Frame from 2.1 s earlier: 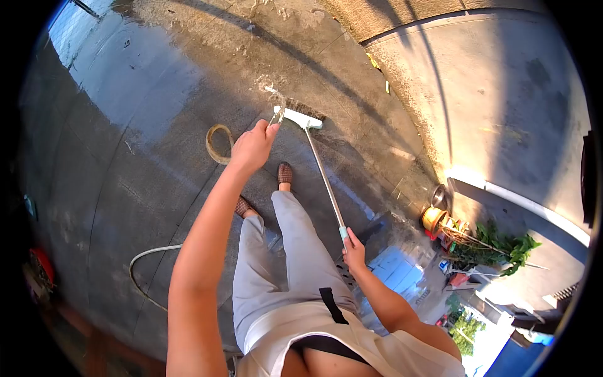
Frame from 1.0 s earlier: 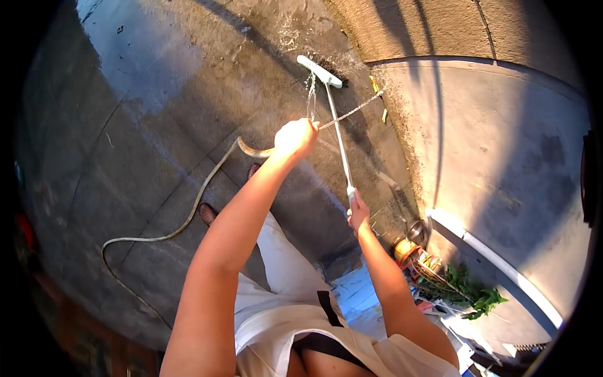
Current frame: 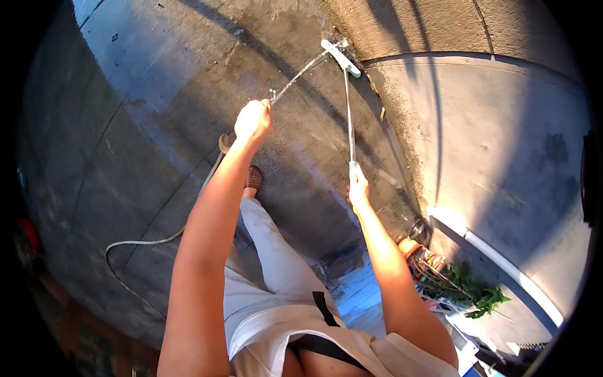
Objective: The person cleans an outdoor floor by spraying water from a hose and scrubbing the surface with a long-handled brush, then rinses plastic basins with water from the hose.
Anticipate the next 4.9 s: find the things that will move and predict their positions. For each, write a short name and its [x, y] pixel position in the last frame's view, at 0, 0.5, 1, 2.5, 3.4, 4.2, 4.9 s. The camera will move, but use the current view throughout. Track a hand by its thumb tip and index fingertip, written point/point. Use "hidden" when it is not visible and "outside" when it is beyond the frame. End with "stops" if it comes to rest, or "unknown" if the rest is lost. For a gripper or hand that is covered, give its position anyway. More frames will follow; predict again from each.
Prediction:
long-handled light blue scrub brush: [349, 108] [329, 77] [301, 142] [200, 114] [163, 135] [130, 86] [93, 83]
pale flexible water hose: [208, 177] [151, 241] [139, 245] [124, 200] [114, 204] [94, 175] [61, 183]
left hand: [267, 103]/[259, 115] [233, 103]/[233, 109] [188, 109]/[193, 114] [103, 121]/[110, 127] [71, 148]/[79, 152] [62, 121]/[70, 128] [44, 110]/[49, 114]
right hand: [352, 174]/[357, 164] [340, 143]/[345, 134] [346, 228]/[347, 215] [250, 199]/[250, 177] [215, 217]/[211, 195] [178, 128]/[171, 107] [117, 116]/[119, 101]

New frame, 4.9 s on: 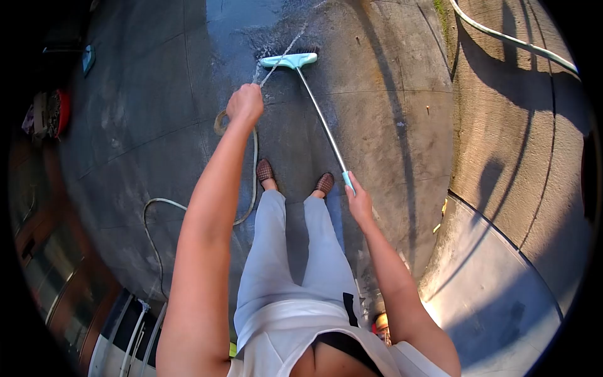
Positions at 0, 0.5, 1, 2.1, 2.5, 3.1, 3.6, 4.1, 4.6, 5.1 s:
long-handled light blue scrub brush: [319, 113] [339, 116] [359, 195] [458, 111] [443, 90] [417, 34] [358, 72] [354, 15] outside [289, 49]
pale flexible water hose: [253, 200] [240, 172] [243, 106] [325, 135] [333, 34] [272, 63] [249, 43] [237, 32] [223, 33] [202, 34]
left hand: [253, 88]/[252, 95] [254, 71]/[251, 81] [305, 91]/[298, 100] [392, 47]/[382, 51] [388, 30]/[378, 35] outside/[329, 3] outside outside outside outside
right hand: [347, 186]/[351, 171] [343, 195]/[350, 185] [344, 269]/[352, 261] [457, 158]/[455, 155] [432, 138]/[432, 135] [416, 75]/[410, 81] [360, 153]/[367, 143] [353, 73]/[364, 67] [337, 32]/[340, 34] [318, 120]/[326, 105]

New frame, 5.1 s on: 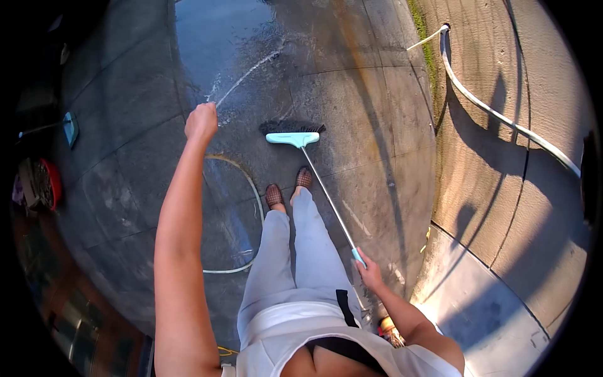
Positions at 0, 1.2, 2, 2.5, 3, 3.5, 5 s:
long-handled light blue scrub brush: [323, 187] [331, 57] [274, 58] [274, 12] [356, 52] [351, 125] [432, 63]
pale flexible water hose: [260, 205] [231, 70] [201, 51] [198, 45] [225, 91] [257, 28] [323, 73]
left hand: [210, 103]/[208, 114] outside/[263, 3] outside/[206, 9] outside outside/[265, 9] [326, 27]/[314, 35] [380, 22]/[371, 29]
right hand: [357, 260]/[359, 246] [349, 127]/[351, 119] [305, 129]/[310, 116] [289, 68]/[297, 61] [346, 97]/[349, 99] [338, 198]/[344, 196] [422, 74]/[419, 76]

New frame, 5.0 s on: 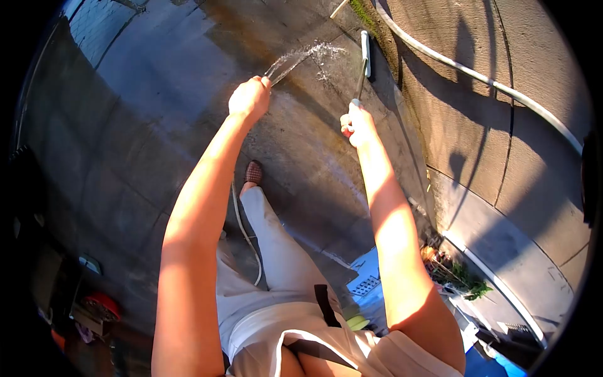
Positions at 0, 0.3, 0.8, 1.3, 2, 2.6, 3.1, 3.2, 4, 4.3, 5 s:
long-handled light blue scrub brush: [362, 77] [279, 22] [156, 133] [94, 73] [64, 44] [62, 78] [48, 62] [49, 74] hidden hidden hidden
pale flexible water hose: [240, 222] [213, 214] [128, 208] [82, 183] [65, 152] [51, 171] [35, 164] [29, 168] hidden hidden [23, 167]
left hand: [266, 79]/[261, 87] [213, 83]/[214, 90] [111, 97]/[114, 97] [62, 101]/[68, 104] [51, 98]/[56, 99] [44, 101]/[49, 100] [33, 102]/[36, 101] unknown
right hand: [352, 103]/[349, 105] [291, 71]/[293, 71] [196, 228]/[198, 208] [113, 140]/[119, 123] [75, 63]/[82, 55] [65, 103]/[72, 93] [50, 90]/[54, 79] [46, 119]/[50, 105] unknown

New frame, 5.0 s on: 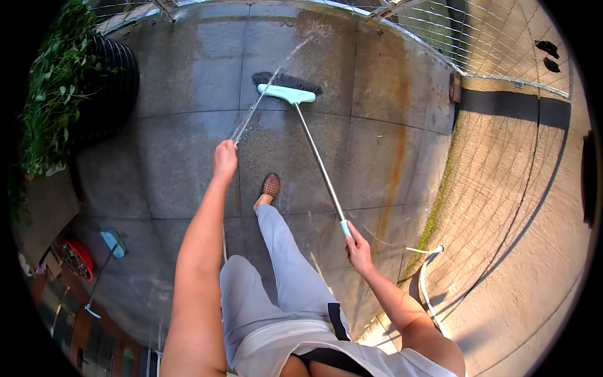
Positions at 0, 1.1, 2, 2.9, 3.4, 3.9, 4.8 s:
long-handled light blue scrub brush: [315, 151] [188, 54] [127, 98] [143, 117] [235, 154] [381, 193] [402, 118]
pale flexible water hose: [224, 245] [161, 232] [137, 232] [141, 227] [172, 226] [240, 239] [280, 227]
left hand: [228, 141]/[232, 148] [125, 147]/[132, 151] [106, 147]/[114, 148] [113, 146]/[120, 148] [174, 148]/[177, 156] [270, 180]/[264, 179] [297, 152]/[293, 159]
right hand: [347, 235]/[349, 220] [213, 115]/[220, 100] [146, 168]/[151, 146] [166, 194]/[171, 173] [254, 246]/[257, 231] [370, 246]/[371, 238] [406, 160]/[402, 157]

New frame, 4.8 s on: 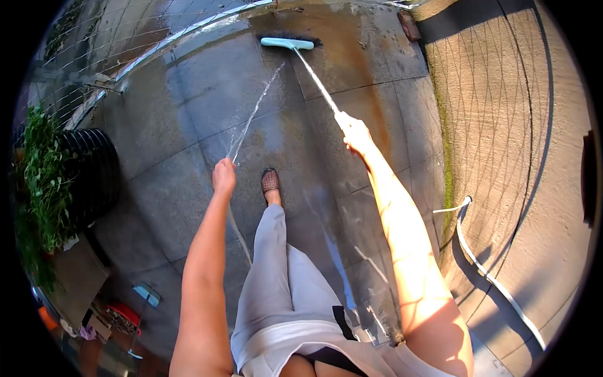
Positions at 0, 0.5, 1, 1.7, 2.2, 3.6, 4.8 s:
long-handled light blue scrub brush: [314, 76] [358, 162] [409, 83] [423, 216] [447, 178] [455, 118] [439, 89]
pale flexible water hose: [239, 236] [243, 235] [272, 218] [346, 236] [377, 231] [414, 159] [397, 109]
left hand: [227, 159]/[231, 167] [247, 152]/[248, 158] [275, 151]/[273, 160] [370, 184]/[364, 184] [393, 186]/[384, 188] [416, 156]/[409, 160] [397, 105]/[391, 111]
right hand: [339, 118]/[341, 117] [384, 251]/[384, 244] [416, 117]/[413, 116] [435, 272]/[434, 267] [456, 230]/[455, 224] [473, 157]/[472, 150] [471, 137]/[467, 128]

